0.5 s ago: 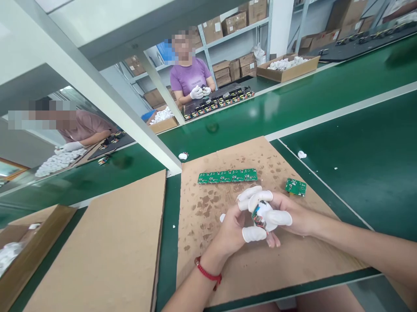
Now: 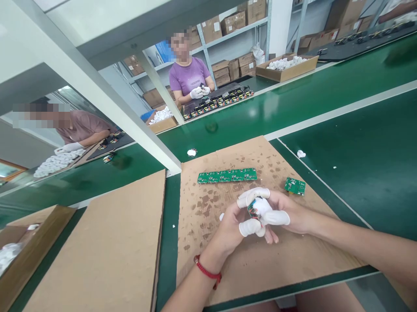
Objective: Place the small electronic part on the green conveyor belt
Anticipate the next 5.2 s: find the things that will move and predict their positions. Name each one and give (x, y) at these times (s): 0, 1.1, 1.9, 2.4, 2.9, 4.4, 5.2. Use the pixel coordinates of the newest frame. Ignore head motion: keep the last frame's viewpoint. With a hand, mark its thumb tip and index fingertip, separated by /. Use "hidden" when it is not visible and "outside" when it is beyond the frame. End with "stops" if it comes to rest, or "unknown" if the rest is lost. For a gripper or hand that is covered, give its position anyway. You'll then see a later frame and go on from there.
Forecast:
small circuit module with white putty: (259, 210) (260, 211) (262, 212) (260, 213) (265, 217) (265, 223) (265, 218)
left hand: (265, 227)/(266, 209) (270, 230)/(266, 210) (265, 230)/(266, 210) (261, 227)/(267, 211) (269, 238)/(272, 215) (267, 252)/(271, 220) (272, 245)/(268, 215)
right hand: (258, 219)/(242, 204) (255, 206)/(244, 209) (265, 189)/(238, 198) (261, 199)/(242, 192) (263, 201)/(243, 200) (267, 210)/(245, 206) (268, 198)/(246, 205)

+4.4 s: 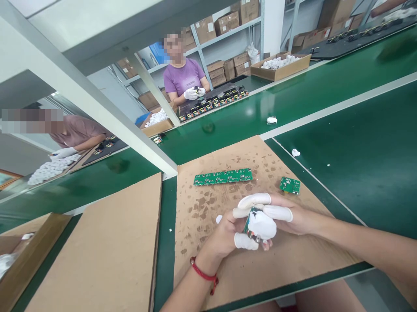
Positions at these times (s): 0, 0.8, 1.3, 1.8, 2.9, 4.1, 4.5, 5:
left hand: (262, 254)/(266, 221) (268, 246)/(263, 216) (268, 259)/(265, 227) (272, 259)/(271, 223) (271, 246)/(266, 221) stops
right hand: (262, 212)/(240, 208) (263, 199)/(241, 207) (263, 211)/(250, 225) (263, 220)/(257, 221) (258, 222)/(251, 213) stops

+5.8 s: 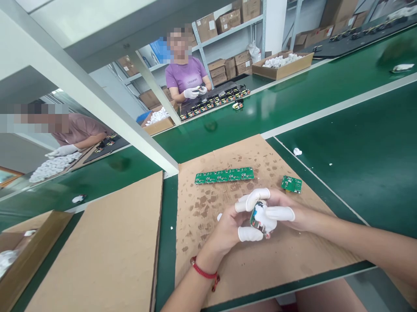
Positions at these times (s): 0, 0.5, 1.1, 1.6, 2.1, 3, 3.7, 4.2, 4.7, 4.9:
small circuit module with white putty: (262, 217) (262, 217) (262, 217) (262, 217) (262, 216) (233, 181) (227, 177) (281, 204) (266, 125) (268, 116)
left hand: (269, 244)/(266, 215) (270, 242)/(266, 214) (271, 241)/(267, 214) (269, 241)/(267, 213) (267, 236)/(269, 213) (227, 188)/(229, 182) (214, 181)/(224, 182) (259, 220)/(276, 202) (226, 204)/(225, 198) (226, 207)/(225, 197)
right hand: (260, 216)/(248, 211) (261, 214)/(249, 211) (259, 215)/(248, 211) (261, 215)/(249, 210) (266, 206)/(243, 205) unknown

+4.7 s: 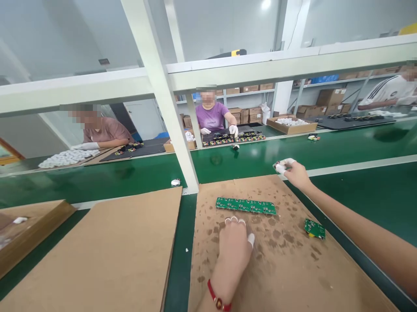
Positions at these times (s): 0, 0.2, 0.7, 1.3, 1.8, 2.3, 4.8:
long green circuit board strip: (246, 205) (246, 205) (246, 205) (246, 205) (246, 205) (244, 204) (178, 223)
small square green circuit board: (315, 229) (315, 229) (315, 229) (315, 229) (315, 229) (315, 229) (325, 213)
small white putty lump: hidden hidden hidden (241, 238) (265, 226) hidden hidden
left hand: (247, 235)/(244, 229) (247, 238)/(243, 228) (242, 233)/(244, 238) (244, 249)/(242, 247) (261, 221)/(260, 216) (266, 212)/(262, 200) (180, 213)/(179, 211)
right hand: (276, 167)/(278, 167) (275, 160)/(276, 161) (320, 183)/(308, 182) (311, 194)/(309, 197) (311, 198)/(300, 186) (305, 201)/(294, 197) (320, 206)/(317, 201)

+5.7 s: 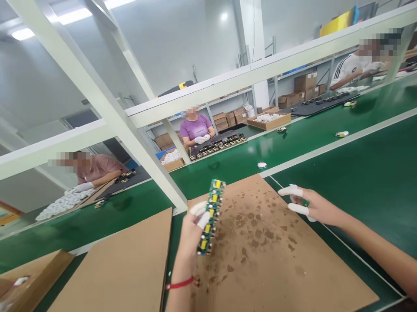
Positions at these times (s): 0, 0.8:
long green circuit board strip: (211, 217) (243, 204)
left hand: (210, 212)/(209, 204) (223, 212)/(204, 199)
right hand: (286, 204)/(277, 197) (264, 198)/(258, 191)

